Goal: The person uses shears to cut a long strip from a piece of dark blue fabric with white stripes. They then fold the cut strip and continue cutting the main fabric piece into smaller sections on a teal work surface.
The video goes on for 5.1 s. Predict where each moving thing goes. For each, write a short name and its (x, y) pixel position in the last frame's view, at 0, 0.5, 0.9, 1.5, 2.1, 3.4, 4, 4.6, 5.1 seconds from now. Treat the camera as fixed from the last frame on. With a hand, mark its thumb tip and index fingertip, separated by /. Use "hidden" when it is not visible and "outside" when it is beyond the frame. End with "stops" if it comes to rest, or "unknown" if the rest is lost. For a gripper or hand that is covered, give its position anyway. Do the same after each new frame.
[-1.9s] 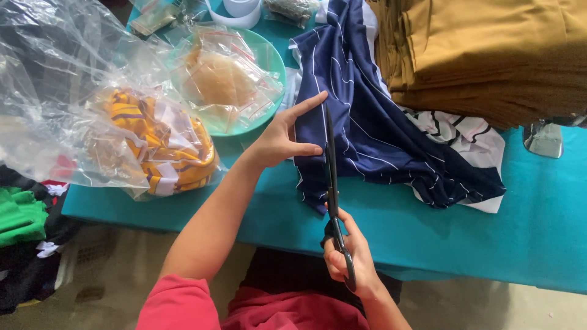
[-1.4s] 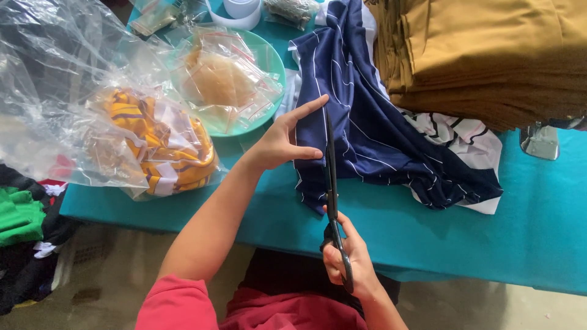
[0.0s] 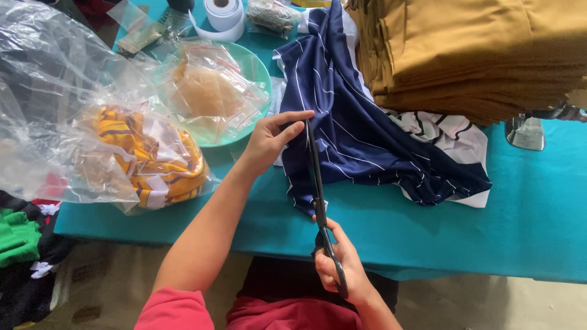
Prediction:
left hand: (303, 125)/(313, 114) (304, 136)/(311, 115) (311, 153)/(313, 105) (310, 159)/(310, 101) (307, 132)/(312, 108) (307, 147)/(302, 95) (303, 135)/(298, 94) (305, 147)/(298, 94) (307, 149)/(300, 95)
right hand: (314, 257)/(313, 218) (316, 256)/(314, 220) (316, 252)/(315, 216) (313, 243)/(315, 211) (312, 247)/(314, 213) stops

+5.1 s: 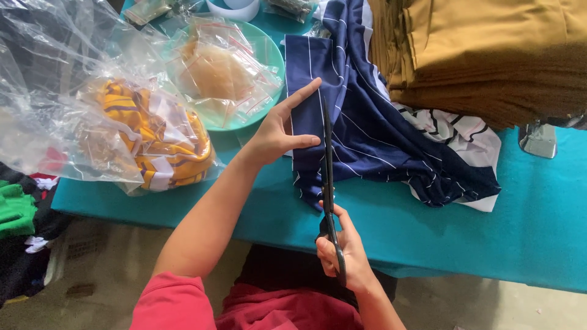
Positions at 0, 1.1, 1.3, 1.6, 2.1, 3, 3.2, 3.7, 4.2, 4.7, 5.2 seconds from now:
left hand: (322, 140)/(319, 83) (324, 141)/(321, 84) (325, 141)/(321, 83) (325, 140)/(320, 81) (325, 142)/(320, 82) (325, 145)/(321, 84) (324, 145)/(321, 85) (325, 145)/(322, 85) (325, 142)/(323, 85) (317, 123)/(319, 86) (322, 138)/(316, 80)

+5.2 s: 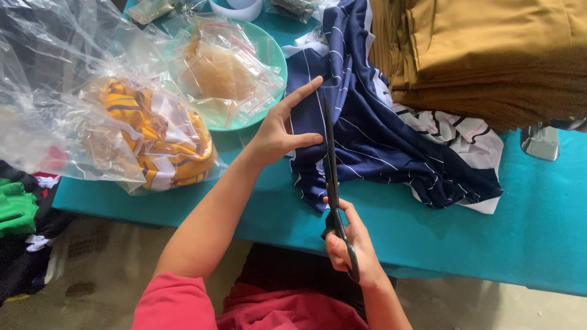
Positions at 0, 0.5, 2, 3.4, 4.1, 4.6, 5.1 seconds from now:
left hand: (324, 139)/(319, 81) (325, 141)/(322, 83) (323, 142)/(318, 82) (321, 138)/(320, 80) (323, 141)/(321, 80) (315, 123)/(321, 88) (318, 136)/(319, 80)

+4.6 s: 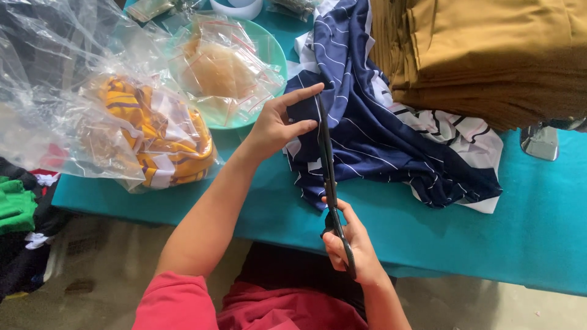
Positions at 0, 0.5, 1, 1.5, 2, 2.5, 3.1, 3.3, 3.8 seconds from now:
left hand: (316, 122)/(322, 87) (318, 135)/(320, 79) (320, 142)/(320, 80) (317, 127)/(322, 86) (318, 134)/(322, 85) (320, 124)/(324, 88) (321, 129)/(323, 83) (322, 134)/(323, 83) (321, 135)/(323, 83)

